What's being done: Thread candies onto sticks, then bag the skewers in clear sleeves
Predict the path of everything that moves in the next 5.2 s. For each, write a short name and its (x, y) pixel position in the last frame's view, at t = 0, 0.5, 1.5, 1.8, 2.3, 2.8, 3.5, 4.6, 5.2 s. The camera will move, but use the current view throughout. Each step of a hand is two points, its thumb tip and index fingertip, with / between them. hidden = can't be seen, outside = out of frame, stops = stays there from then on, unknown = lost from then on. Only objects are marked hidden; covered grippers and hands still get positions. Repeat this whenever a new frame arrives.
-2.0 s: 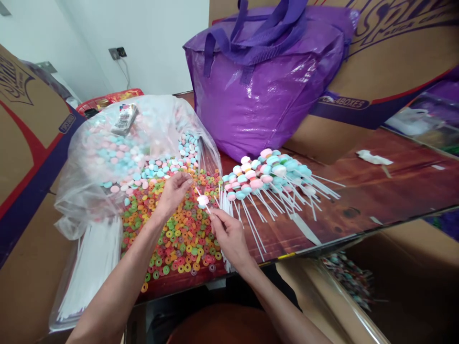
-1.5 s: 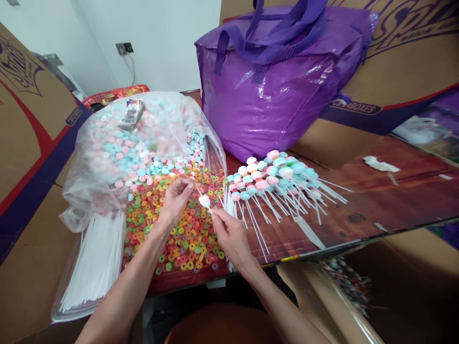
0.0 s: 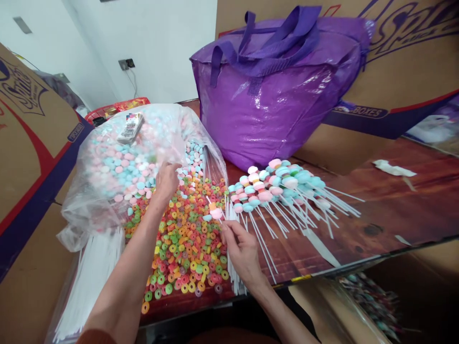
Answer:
white stick with pink marshmallow: (217, 214) (220, 211) (221, 211) (221, 212) (199, 227) (198, 228) (197, 223) (219, 217) (217, 218)
orange ring candy: (213, 206) (217, 204) (218, 203) (218, 204) (194, 221) (192, 220) hidden (216, 211) (214, 212)
blue and white marshmallow: hidden hidden hidden hidden (184, 208) (183, 210) (189, 212) (213, 205) (211, 206)
left hand: (176, 173)/(182, 168) (180, 171)/(182, 172) (213, 230)/(216, 228) (211, 232)/(220, 231) (185, 208)/(186, 205) (186, 211)/(184, 205) (190, 216)/(192, 208) (188, 191)/(193, 192) (188, 207)/(194, 203)
right hand: (224, 226)/(219, 234) (228, 224)/(224, 233) (228, 225)/(225, 233) (228, 225)/(225, 235) (211, 240)/(205, 244) (208, 240)/(202, 243) (204, 233)/(201, 244) (224, 227)/(224, 240) (222, 229)/(220, 239)

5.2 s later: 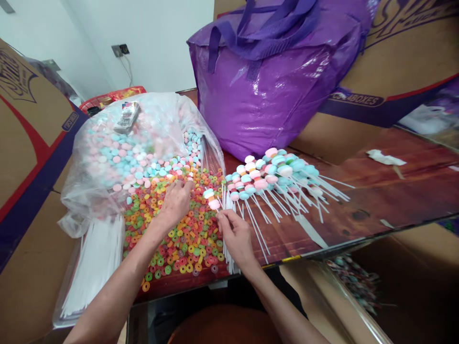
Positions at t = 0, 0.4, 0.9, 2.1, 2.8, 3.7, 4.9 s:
white stick with pink marshmallow: (214, 204) (207, 208) (203, 209) (197, 216) (202, 213) stops
orange ring candy: (212, 199) (203, 202) (199, 205) (193, 211) (198, 208) stops
blue and white marshmallow: (209, 193) (200, 197) (195, 200) (189, 205) (194, 202) stops
left hand: (186, 195)/(193, 191) (189, 188)/(190, 186) (193, 196)/(191, 189) (184, 197)/(181, 192) (164, 203)/(161, 201) (83, 219)/(91, 220) (171, 198)/(169, 195)
right hand: (220, 215)/(218, 224) (214, 218)/(213, 227) (210, 219)/(210, 229) (204, 224)/(202, 233) (208, 221)/(209, 231) stops

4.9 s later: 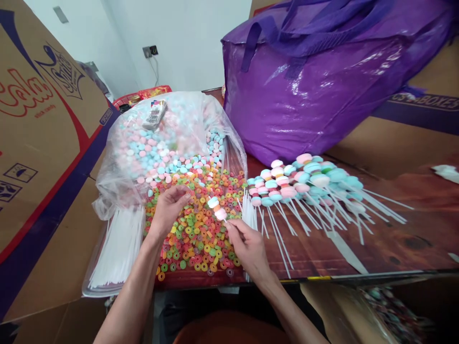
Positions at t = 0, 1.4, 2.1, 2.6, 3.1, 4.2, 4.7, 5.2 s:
white stick with pink marshmallow: (221, 214) (231, 217) (217, 223) (215, 224) (220, 215) (216, 217) (222, 215) (218, 217)
orange ring candy: (217, 208) (227, 211) (213, 218) (214, 219) (218, 212) stops
blue and white marshmallow: (213, 203) (222, 206) (209, 212) (212, 214) (215, 207) (211, 209) (216, 204) (213, 206)
red-orange ring candy: hidden hidden (205, 207) (208, 209) (212, 201) stops
blue and white marshmallow: hidden hidden hidden hidden hidden hidden (200, 183) (202, 194)
left hand: (192, 195)/(190, 192) (210, 199)/(214, 198) (208, 206)/(208, 204) (213, 207)/(209, 210) unknown
right hand: (228, 226)/(224, 231) (237, 227)/(235, 238) (225, 230)/(225, 243) (221, 232)/(217, 239) (225, 223)/(223, 232) stops

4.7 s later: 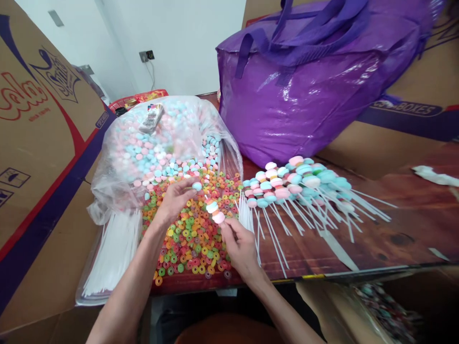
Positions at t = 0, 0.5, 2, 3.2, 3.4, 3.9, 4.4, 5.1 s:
white stick with pink marshmallow: (218, 217) (215, 219) (214, 220) (290, 182) (285, 178) stops
blue and white marshmallow: (196, 186) (199, 197) (200, 201) hidden hidden hidden hidden hidden
left hand: (199, 190)/(200, 181) (203, 200)/(202, 192) (199, 201)/(200, 196) (194, 201)/(193, 196) (196, 201)/(194, 197) (184, 183)/(187, 180) (186, 168)/(186, 167) (200, 160)/(198, 162)
right hand: (222, 225)/(219, 232) (220, 226)/(217, 233) (218, 227)/(217, 235) (300, 189)/(290, 189) (285, 204)/(279, 202) (252, 225)/(247, 222) (236, 226)/(228, 223) (230, 226)/(222, 226)

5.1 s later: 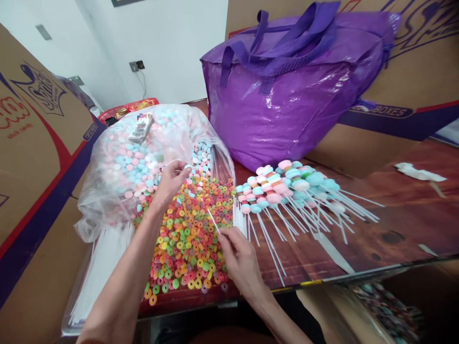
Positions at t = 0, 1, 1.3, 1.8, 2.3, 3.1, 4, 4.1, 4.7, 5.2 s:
white stick: (216, 225) (207, 230) (205, 234) (221, 222) (222, 223) (216, 223) (206, 229) (208, 230) (215, 224) (213, 224)
light blue marshmallow: (188, 168) (197, 214) (198, 222) (221, 221) (222, 222) (216, 222) (206, 229) (208, 230) (215, 224) (213, 224)
red ring candy: hidden hidden hidden hidden hidden (206, 208) (201, 223) (203, 225) (211, 217) (209, 219)
left hand: (191, 169)/(189, 170) (197, 215)/(198, 209) (196, 224)/(200, 216) (201, 210)/(211, 205) (202, 199)/(205, 202) (209, 212)/(205, 204) (204, 221)/(200, 210) (207, 225)/(203, 213) (165, 184)/(163, 185) (175, 185)/(179, 185)
right hand: (224, 235)/(216, 236) (214, 240)/(205, 235) (210, 241)/(203, 242) (223, 230)/(221, 241) (225, 232)/(221, 239) (222, 233)/(215, 235) (214, 237)/(212, 246) (213, 237)/(212, 248) (218, 229)/(219, 243) (217, 231)/(216, 241)

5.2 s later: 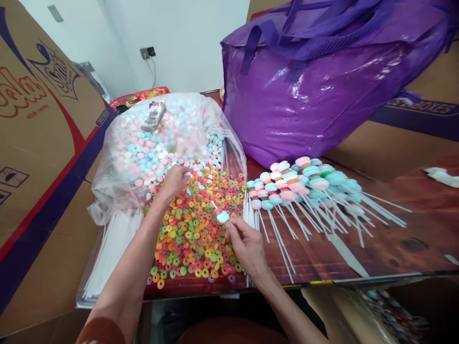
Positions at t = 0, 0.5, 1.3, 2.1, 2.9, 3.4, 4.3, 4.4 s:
white stick: (223, 217) (221, 218) (224, 217) (222, 218) (213, 222) (212, 222) (214, 219) (216, 216)
light blue marshmallow: (223, 217) (221, 218) (224, 217) (222, 218) (213, 222) (212, 222) (214, 218) (216, 216)
red ring candy: (219, 211) (218, 212) (220, 211) (219, 212) (208, 217) (208, 216) (212, 212) (213, 212)
pink marshmallow: hidden hidden (195, 207) (196, 210) (189, 204) (196, 204) (208, 212) (210, 208)
left hand: (185, 176)/(189, 177) (183, 177)/(188, 176) (194, 210)/(198, 209) (195, 213)/(198, 211) (195, 207)/(191, 200) (196, 207)/(196, 199) (207, 213)/(213, 208) (203, 204)/(210, 199)
right hand: (227, 224)/(226, 234) (226, 224)/(224, 234) (227, 224)/(226, 235) (226, 224)/(225, 235) (221, 231)/(215, 232) (219, 230)/(213, 231) (218, 223)/(217, 233) (221, 222)/(220, 231)

